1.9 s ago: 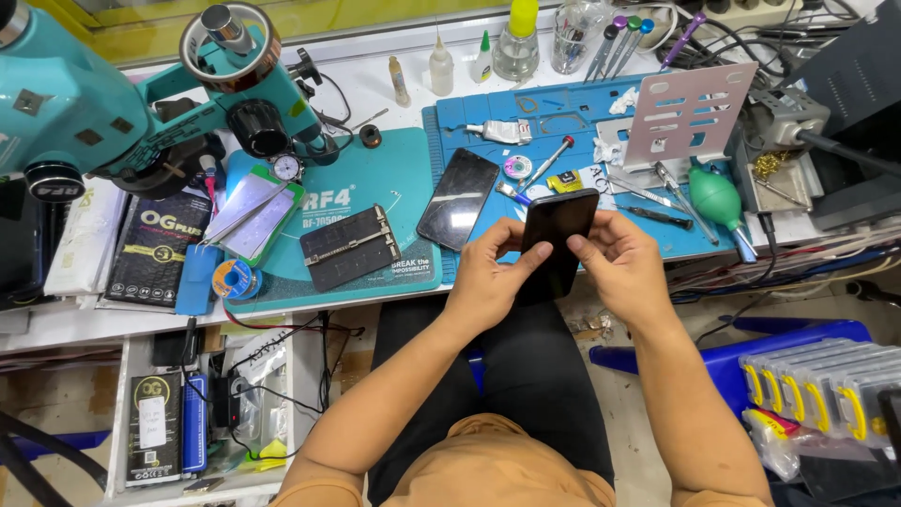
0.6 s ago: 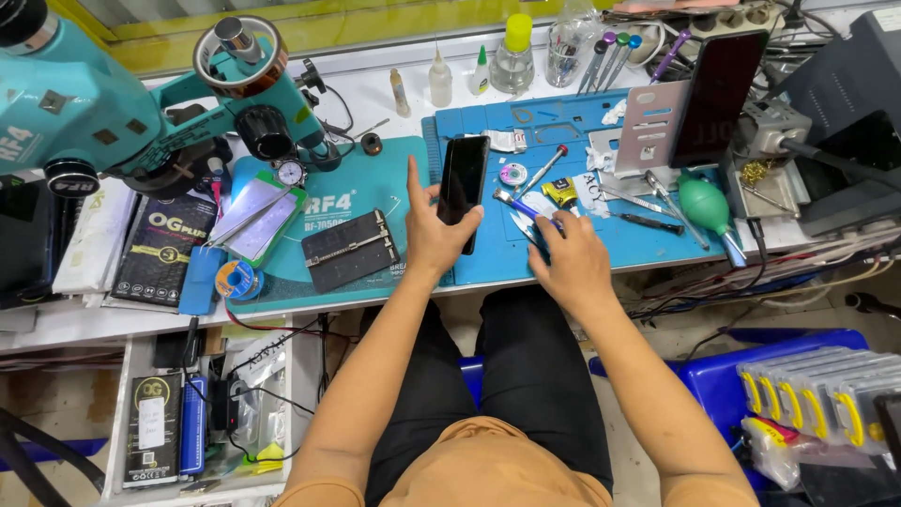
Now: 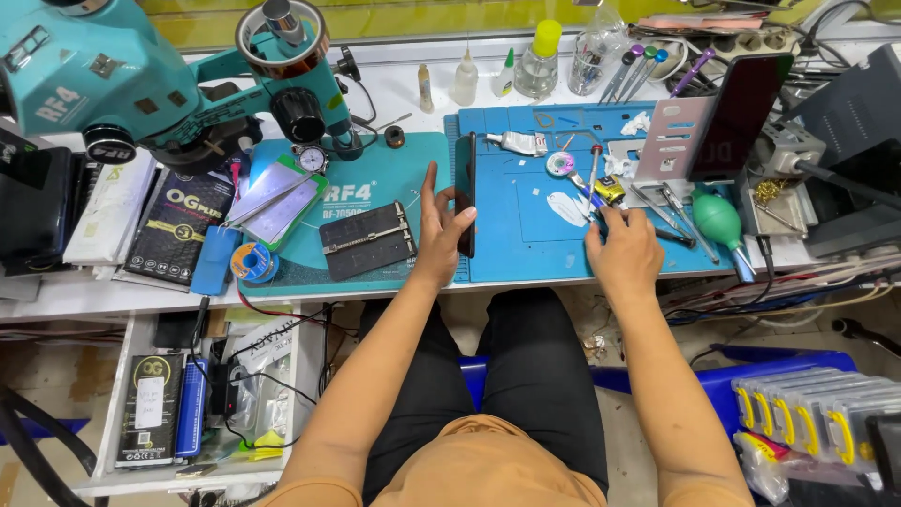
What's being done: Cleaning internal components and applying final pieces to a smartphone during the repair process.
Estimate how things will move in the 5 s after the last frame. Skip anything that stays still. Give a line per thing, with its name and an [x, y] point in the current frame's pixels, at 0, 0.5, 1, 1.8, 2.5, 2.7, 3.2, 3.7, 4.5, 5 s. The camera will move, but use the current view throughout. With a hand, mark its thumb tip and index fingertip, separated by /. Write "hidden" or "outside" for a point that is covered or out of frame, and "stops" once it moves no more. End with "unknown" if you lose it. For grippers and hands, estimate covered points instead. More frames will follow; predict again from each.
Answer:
black smartphone with cracked screen: [466, 194] [471, 191] [478, 193] [487, 187] [512, 201] [509, 191] [490, 192] [487, 190] [539, 329] [515, 316]
light gray charging cable: hidden hidden hidden hidden hidden [774, 302] [791, 299] [736, 334] [637, 312] [574, 357]
left hand: [469, 209]/[431, 165] [481, 208]/[462, 173] [486, 205]/[456, 168] [473, 199]/[468, 181] [493, 199]/[496, 198] [491, 197]/[490, 183] [476, 200]/[475, 184] [477, 200]/[477, 182] [537, 319]/[550, 311] [517, 324]/[532, 299]
right hand: [597, 228]/[604, 215] [500, 248]/[500, 224] [501, 222]/[496, 181] [749, 327]/[749, 321] [736, 306]/[754, 296] [737, 301]/[749, 295] [769, 302]/[772, 297] [695, 337]/[698, 344] [643, 293]/[619, 307] [588, 330]/[575, 371]

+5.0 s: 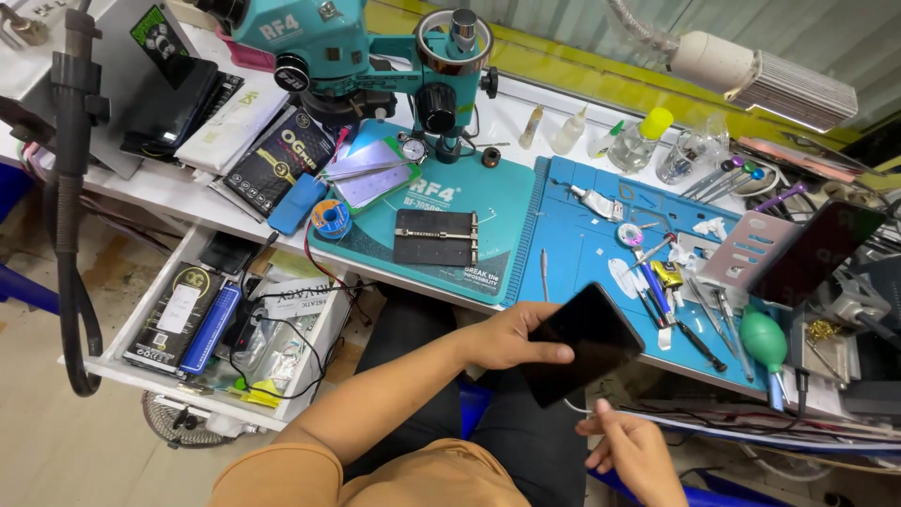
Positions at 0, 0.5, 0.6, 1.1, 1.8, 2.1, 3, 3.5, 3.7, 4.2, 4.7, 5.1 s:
black smartphone with cracked screen: [577, 344] [606, 366] [581, 291] [542, 212] [555, 216] [560, 211] [553, 215] [557, 211] [557, 212] [571, 219] [565, 226] [557, 217]
light gray charging cable: [591, 411] [639, 301] [608, 378] [632, 377] [615, 365] [608, 358] [619, 370] [588, 358] [582, 360] [585, 348] stops
left hand: [568, 355]/[586, 338] [592, 371]/[615, 355] [582, 296]/[593, 281] [543, 220]/[544, 204] [554, 217]/[557, 211] [556, 211]/[572, 207] [549, 226]/[557, 204] [559, 231]/[556, 199] [561, 234]/[556, 203] [572, 241]/[570, 208] [556, 245]/[560, 216] [548, 230]/[554, 209]
right hand: [615, 390]/[587, 426] [645, 293]/[627, 285] [662, 278]/[638, 268] [585, 271]/[581, 256] [559, 269]/[565, 256] [550, 260]/[554, 247] [566, 264]/[569, 251] [565, 274]/[567, 267] [564, 276]/[566, 271] [580, 273]/[571, 274] [584, 277]/[571, 279] [589, 279]/[571, 274]

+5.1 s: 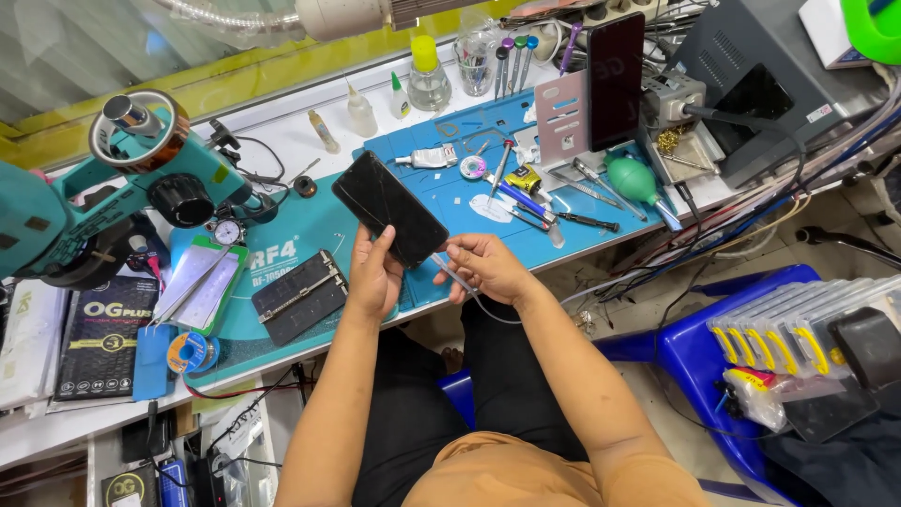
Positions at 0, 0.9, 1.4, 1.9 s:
right hand: [449, 247]/[435, 252] [448, 257]/[433, 257] [442, 264]/[438, 263] [443, 262]/[441, 265]

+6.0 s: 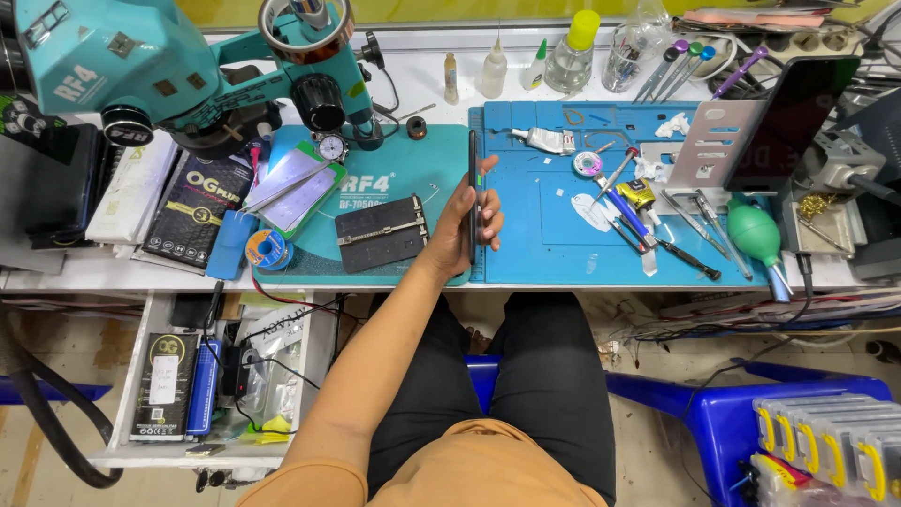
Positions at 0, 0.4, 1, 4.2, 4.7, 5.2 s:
black smartphone with cracked screen: [474, 197] [480, 197] [493, 196] [493, 206] [483, 215] [479, 216]
left hand: [469, 186]/[495, 160] [495, 202]/[479, 165] [508, 203]/[482, 159] [479, 179]/[468, 173] [477, 187]/[469, 155] [463, 183]/[462, 154]

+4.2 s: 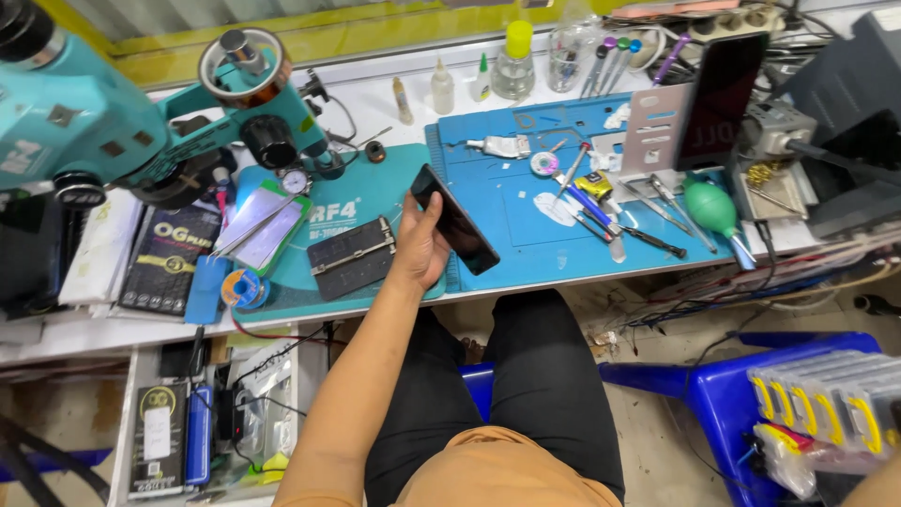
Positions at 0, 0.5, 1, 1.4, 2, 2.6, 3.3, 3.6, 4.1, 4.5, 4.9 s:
black smartphone with cracked screen: [455, 220] [445, 230] [441, 231] [442, 231] [445, 235] [445, 237] [436, 235] [438, 222] [443, 214] [439, 206] [435, 196]
left hand: [436, 196]/[426, 192] [434, 204]/[423, 175] [420, 202]/[417, 175] [419, 203]/[419, 174] [426, 204]/[424, 172] [428, 206]/[426, 171] [414, 203]/[424, 171] [415, 197]/[425, 179] [441, 203]/[431, 188] [427, 189]/[429, 185] [430, 191]/[429, 180]

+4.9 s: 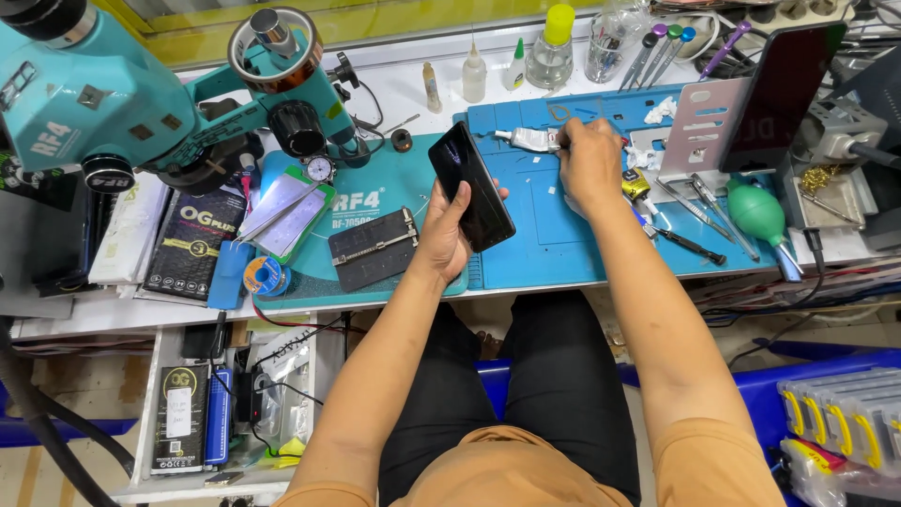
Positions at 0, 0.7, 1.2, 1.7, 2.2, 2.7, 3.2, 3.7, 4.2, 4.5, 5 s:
black smartphone with cracked screen: [472, 187] [457, 191] [459, 192] [460, 196] [461, 193] [462, 181] [465, 179] [459, 181] [453, 182] [458, 177] [530, 194]
small white piece: hidden [566, 175] [516, 227] [511, 222] [511, 216] [507, 176] hidden hidden hidden hidden hidden
left hand: [467, 182]/[465, 169] [477, 196]/[452, 175] [485, 202]/[455, 182] [492, 207]/[458, 179] [491, 200]/[454, 170] [490, 192]/[436, 154] [481, 191]/[424, 147] [477, 191]/[417, 151] [470, 189]/[423, 160] [483, 199]/[427, 158] [515, 229]/[478, 158]
right hand: [565, 152]/[565, 142] [563, 184]/[563, 175] [516, 227]/[524, 221] [510, 226]/[519, 221] [516, 218]/[522, 210] [521, 209]/[514, 204] [519, 208]/[512, 208] [523, 190]/[520, 198] [523, 172]/[524, 180] [511, 198]/[512, 192] [569, 149]/[566, 152]

